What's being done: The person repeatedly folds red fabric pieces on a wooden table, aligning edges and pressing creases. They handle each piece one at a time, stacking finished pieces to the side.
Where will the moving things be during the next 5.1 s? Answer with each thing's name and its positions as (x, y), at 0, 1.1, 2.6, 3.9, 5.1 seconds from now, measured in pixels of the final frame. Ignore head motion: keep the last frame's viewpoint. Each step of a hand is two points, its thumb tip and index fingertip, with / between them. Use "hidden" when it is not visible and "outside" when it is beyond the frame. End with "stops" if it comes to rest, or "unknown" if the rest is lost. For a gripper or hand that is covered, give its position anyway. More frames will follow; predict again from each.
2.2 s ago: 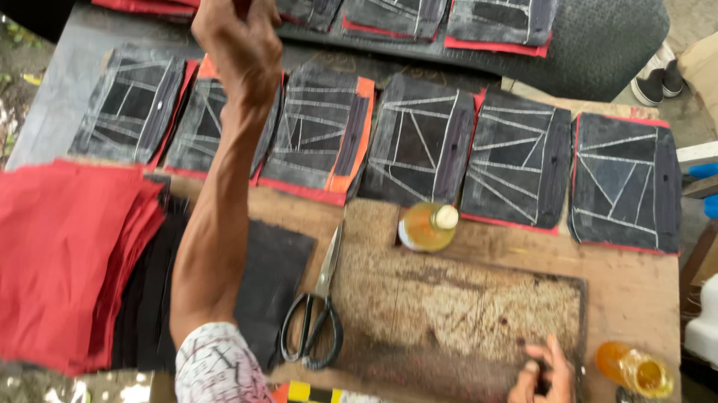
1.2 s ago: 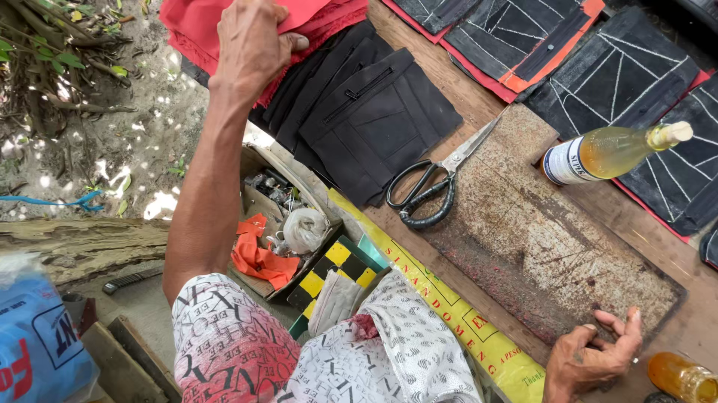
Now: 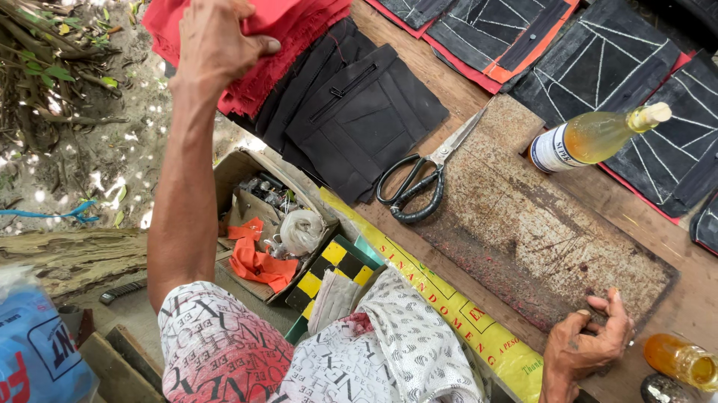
single red fabric sheet: hidden hidden (496, 214) (542, 253) (700, 307)
thin bunch of red fabric sheets: (252, 25) (384, 101) (390, 99) stops
left hand: (263, 37)/(252, 25) (369, 78)/(357, 73) (470, 196)/(478, 179) (369, 45)/(368, 30) (598, 262)/(613, 273)
right hand: (587, 318)/(610, 291) (587, 316)/(609, 292) (571, 270)/(606, 252) (604, 307)/(657, 302) outside

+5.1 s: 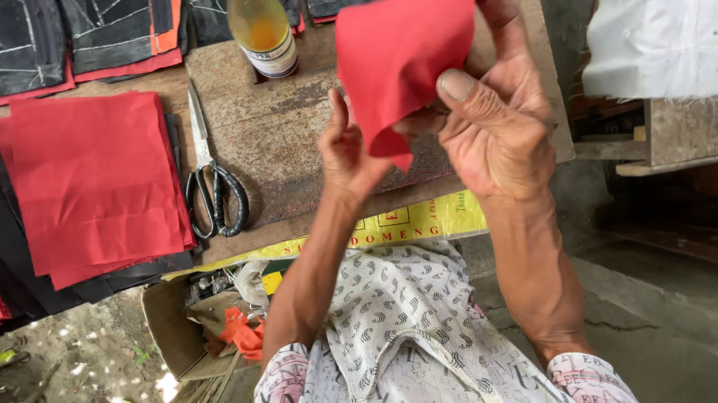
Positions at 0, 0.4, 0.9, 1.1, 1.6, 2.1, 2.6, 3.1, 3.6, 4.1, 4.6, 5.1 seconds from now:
single red fabric sheet: (402, 62) (391, 81) (398, 114) (398, 114) (401, 116) (398, 113) (398, 113) (399, 114) (395, 111) (397, 122) (395, 120) (401, 120)
left hand: (338, 110)/(370, 94) (356, 120)/(290, 55) (358, 163)/(350, 115) (356, 160)/(345, 112) (351, 162)/(340, 111) (348, 164)/(340, 111) (346, 161)/(340, 111) (343, 159)/(342, 111) (340, 160)/(337, 106) (336, 147)/(337, 111) (332, 142)/(328, 109) (345, 140)/(336, 105)
right hand: (454, 76)/outside (472, 124)/(539, 80) (480, 142)/(532, 103) (478, 142)/(531, 100) (477, 151)/(526, 118) (548, 113)/(568, 75) (544, 94)/(515, 76) (560, 98)/(530, 88) (462, 201)/(470, 140) (390, 228)/(372, 184) (425, 206)/(434, 149) (388, 229)/(347, 181)

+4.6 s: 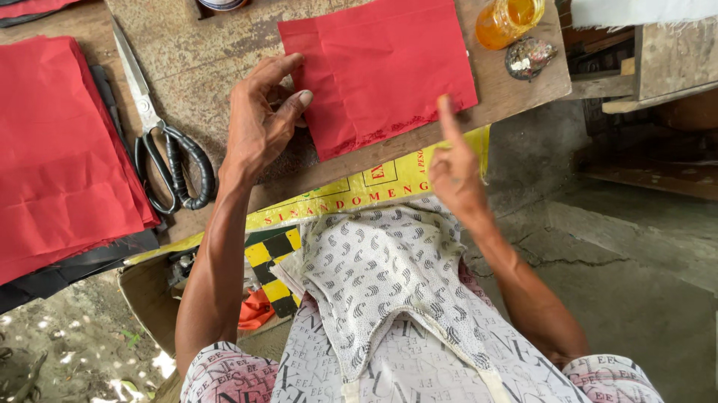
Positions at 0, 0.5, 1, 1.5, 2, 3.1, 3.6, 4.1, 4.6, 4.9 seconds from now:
single red fabric sheet: (379, 72) (386, 71) (384, 72) (383, 72) (386, 72) (378, 29) (427, 42) (385, 46) stops
left hand: (308, 99)/(302, 58) (323, 96)/(311, 54) (321, 94)/(313, 58) (307, 41)/(337, 26) (324, 42)/(356, 22) (369, 70)/outside (396, 91)/outside (367, 114)/(338, 33) (361, 114)/(327, 28) (357, 121)/(330, 30)
right hand: (412, 170)/(422, 106) (373, 196)/(328, 144) (445, 150)/(444, 106) (463, 173)/(440, 110) (406, 179)/(387, 119) (536, 72)/(505, 27) (565, 46)/(536, 18) (559, 85)/(523, 71) (454, 184)/(452, 114) (439, 180)/(445, 109)

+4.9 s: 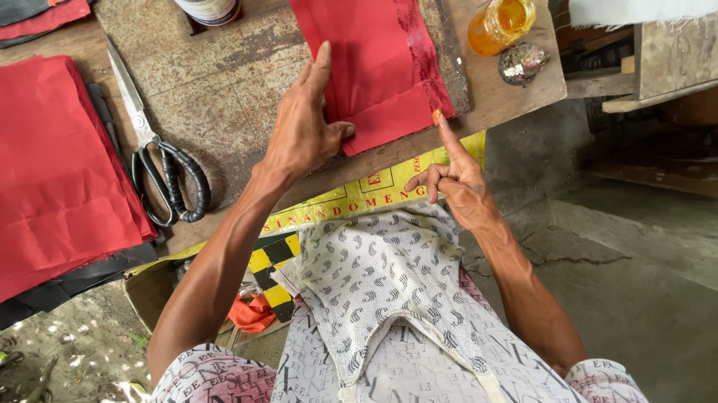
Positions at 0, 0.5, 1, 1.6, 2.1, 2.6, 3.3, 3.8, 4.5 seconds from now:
single red fabric sheet: (372, 56) (374, 58) (375, 51) (374, 58) (382, 51) (384, 55) (376, 66) (442, 16) (366, 71)
left hand: (350, 130)/(320, 41) (339, 126)/(317, 42) (330, 117)/(318, 39) (342, 41)/outside (323, 15)/outside (332, 25)/(326, 2) (332, 43)/outside (415, 20)/outside (336, 132)/(312, 86)
right hand: (434, 187)/(438, 116) (413, 181)/(415, 113) (385, 192)/(360, 132) (446, 166)/(431, 100) (404, 183)/(368, 128) (382, 190)/(353, 132) (474, 181)/(459, 116) (543, 110)/(601, 56) (468, 104)/(519, 64)

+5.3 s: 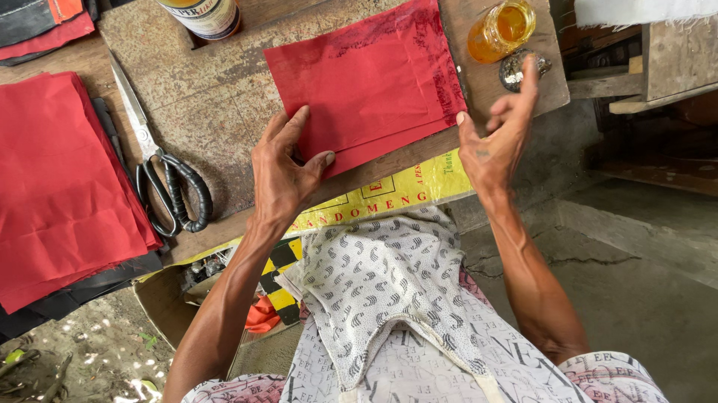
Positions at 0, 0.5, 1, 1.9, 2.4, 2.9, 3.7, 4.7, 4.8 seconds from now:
left hand: (330, 158)/(305, 104) (321, 163)/(306, 108) (320, 163)/(304, 105) (306, 131)/(300, 94) (307, 122)/(294, 82) (320, 112)/(306, 70) stops
right hand: (467, 113)/(531, 70) (543, 69)/(519, 29) (559, 61)/(525, 26) (433, 187)/(443, 115) (406, 188)/(413, 125) (449, 187)/(449, 115) (367, 204)/(328, 150) (441, 186)/(429, 118) (417, 190)/(400, 128)

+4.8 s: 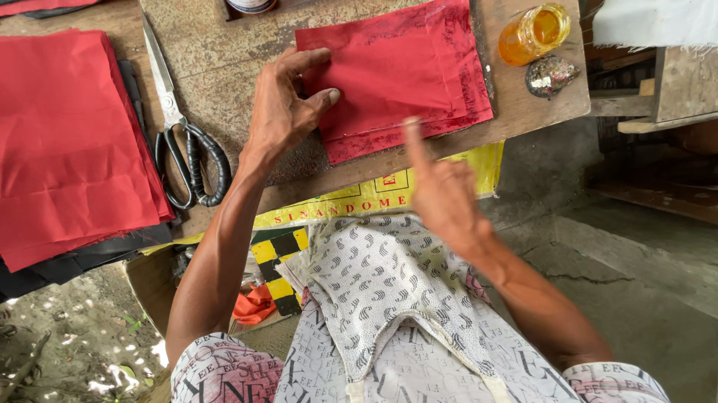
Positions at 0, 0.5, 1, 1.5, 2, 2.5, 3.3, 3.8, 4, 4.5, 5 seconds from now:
single red fabric sheet: (394, 76) (392, 80) (389, 77) (395, 73) (394, 76) (395, 75) (395, 74) (399, 83) (417, 83) (397, 36) (415, 38)
left hand: (337, 96)/(330, 51) (334, 97)/(325, 48) (332, 96)/(323, 50) (341, 105)/(331, 50) (338, 102)/(326, 45) (339, 102)/(328, 43) (347, 45)/(348, 29) (372, 41)/(414, 46) (392, 67)/(432, 57) (384, 54)/outside (406, 69)/outside
right hand: (428, 183)/(418, 119) (477, 176)/(469, 108) (477, 183)/(469, 115) (443, 185)/(431, 121) (403, 198)/(379, 140) (453, 169)/(402, 127) (482, 154)/(456, 105) (565, 116)/(572, 46) (608, 75)/(586, 24) (576, 62)/(550, 43) (567, 69)/(535, 29)

